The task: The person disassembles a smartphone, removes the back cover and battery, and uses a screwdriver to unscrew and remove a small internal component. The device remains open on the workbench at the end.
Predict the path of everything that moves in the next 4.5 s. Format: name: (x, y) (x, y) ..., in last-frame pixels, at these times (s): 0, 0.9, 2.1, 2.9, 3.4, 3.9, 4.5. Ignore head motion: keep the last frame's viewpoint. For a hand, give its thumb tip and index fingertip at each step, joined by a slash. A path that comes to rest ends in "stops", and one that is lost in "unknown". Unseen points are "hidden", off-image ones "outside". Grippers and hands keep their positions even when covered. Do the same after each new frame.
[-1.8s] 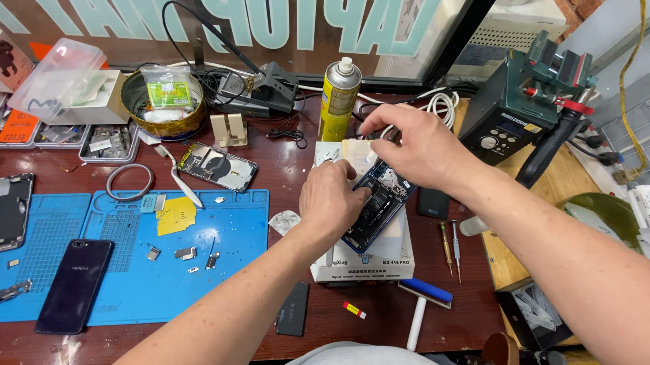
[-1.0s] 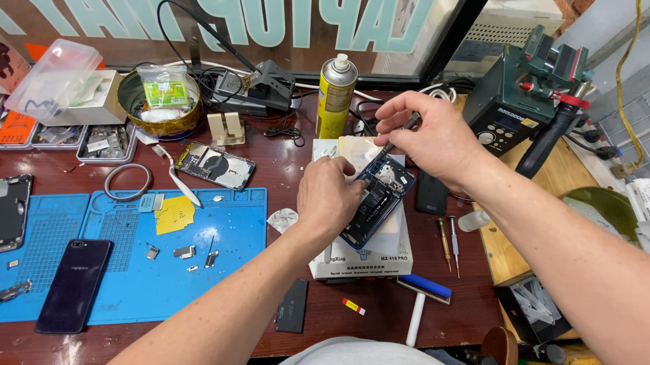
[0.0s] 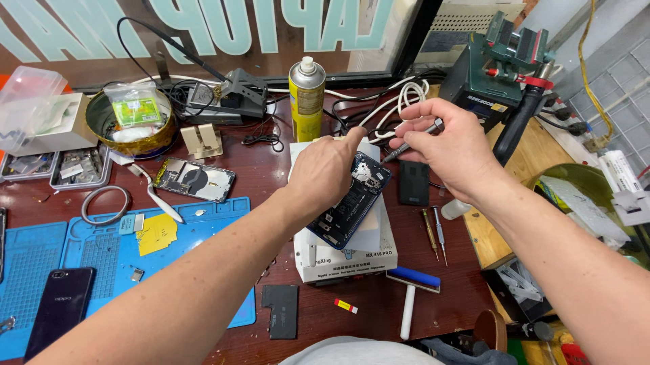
dark gray precision screwdriver: (411, 143) (383, 146) (360, 148) (392, 138) (394, 144) (376, 150) (375, 152)
left hand: (342, 164)/(361, 128) (337, 183)/(326, 152) (337, 185)/(331, 160) (337, 168)/(352, 146) (343, 173)/(352, 143) (367, 222)/(336, 187) (368, 223)/(338, 192)
right hand: (405, 136)/(400, 117) (372, 139)/(368, 126) (349, 150)/(342, 130) (387, 131)/(380, 113) (389, 141)/(383, 121) (369, 142)/(371, 134) (367, 141)/(368, 134)

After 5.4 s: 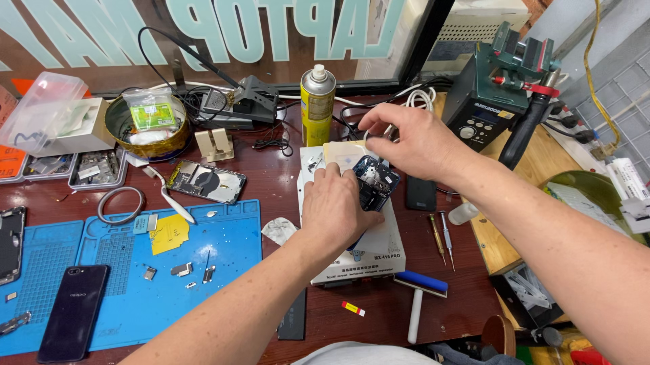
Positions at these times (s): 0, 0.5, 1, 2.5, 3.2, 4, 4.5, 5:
dark gray precision screwdriver: (387, 139) (388, 143) (391, 137) (459, 149) (415, 147) (414, 147) (414, 146) (406, 145)
left hand: (379, 222)/(349, 190) (379, 218)/(357, 198) (378, 220)/(357, 199) (370, 157)/(384, 134) (356, 176)/(360, 165) stops
right hand: (382, 140)/(367, 129) (382, 129)/(367, 121) (391, 140)/(370, 129) (456, 140)/(450, 126) (413, 138)/(410, 122) (410, 136)/(408, 122) (410, 136)/(408, 122) (403, 140)/(392, 121)

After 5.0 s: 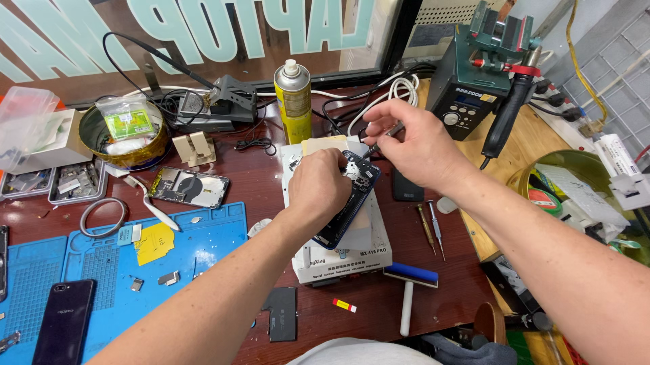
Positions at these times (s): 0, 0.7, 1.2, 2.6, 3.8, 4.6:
dark gray precision screwdriver: (382, 141) (378, 135) (397, 141) (373, 140) (379, 142) (385, 142)
left hand: (338, 178)/(342, 166) (339, 175)/(343, 163) (356, 160)/(367, 140) (368, 205)/(338, 180) stops
right hand: (378, 136)/(366, 117) (379, 140)/(362, 120) (395, 140)/(387, 120) (371, 139)/(362, 130) (369, 145)/(354, 130) (391, 145)/(363, 127)

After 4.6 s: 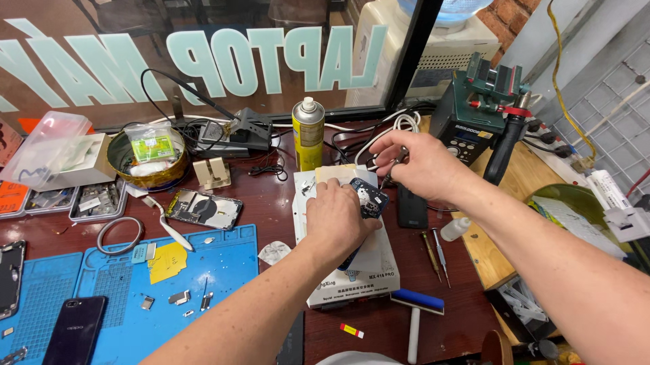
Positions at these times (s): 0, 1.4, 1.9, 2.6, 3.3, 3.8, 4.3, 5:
dark gray precision screwdriver: (393, 167) (392, 179) (389, 180) (391, 181) (389, 177) (396, 174) (405, 183) (394, 184)
right hand: (398, 170)/(373, 153) (386, 182)/(388, 170) (380, 183)/(368, 175) (380, 181)/(368, 169) (378, 174)/(367, 162) (394, 181)/(370, 172) (400, 182)/(382, 169) (385, 187)/(387, 175)

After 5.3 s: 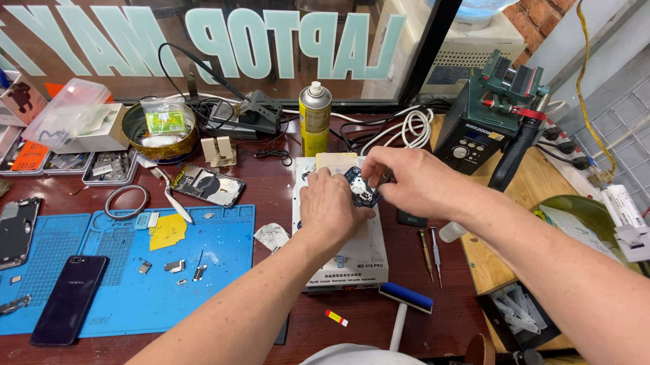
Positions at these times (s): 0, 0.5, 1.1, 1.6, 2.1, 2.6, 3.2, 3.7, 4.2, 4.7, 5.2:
dark gray precision screwdriver: (381, 179) (384, 174) (383, 167) (383, 170) (386, 169) (402, 164) (404, 167) (394, 172) (393, 168) stops
right hand: (375, 190)/(368, 169) (378, 176)/(363, 165) (379, 172)/(359, 162) (374, 176)/(362, 162) (375, 168)/(363, 158) (401, 163)/(389, 148) (402, 163)/(392, 149) (390, 155)/(392, 149) (388, 162)/(380, 151) stops

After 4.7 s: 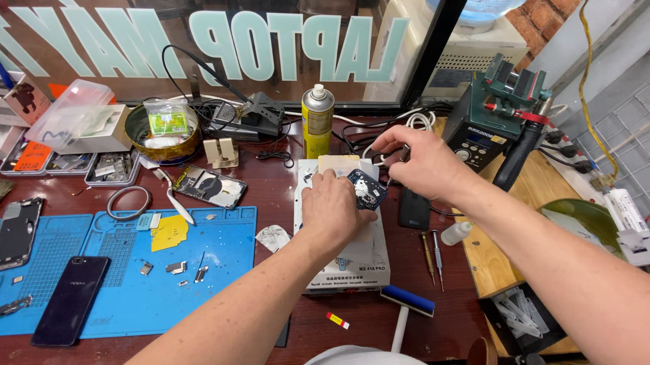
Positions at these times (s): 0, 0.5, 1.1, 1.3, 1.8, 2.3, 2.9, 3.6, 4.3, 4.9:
dark gray precision screwdriver: (397, 168) (395, 168) (403, 162) (398, 155) (395, 156) (379, 158) (375, 154) (378, 154) stops
right hand: (392, 164)/(378, 152) (392, 166)/(378, 152) (400, 160)/(386, 146) (396, 152)/(387, 136) (391, 150)/(386, 135) (374, 156)/(366, 145) (367, 147)/(375, 141) (370, 158)/(377, 145) (375, 150)/(363, 146) (371, 146)/(361, 140)

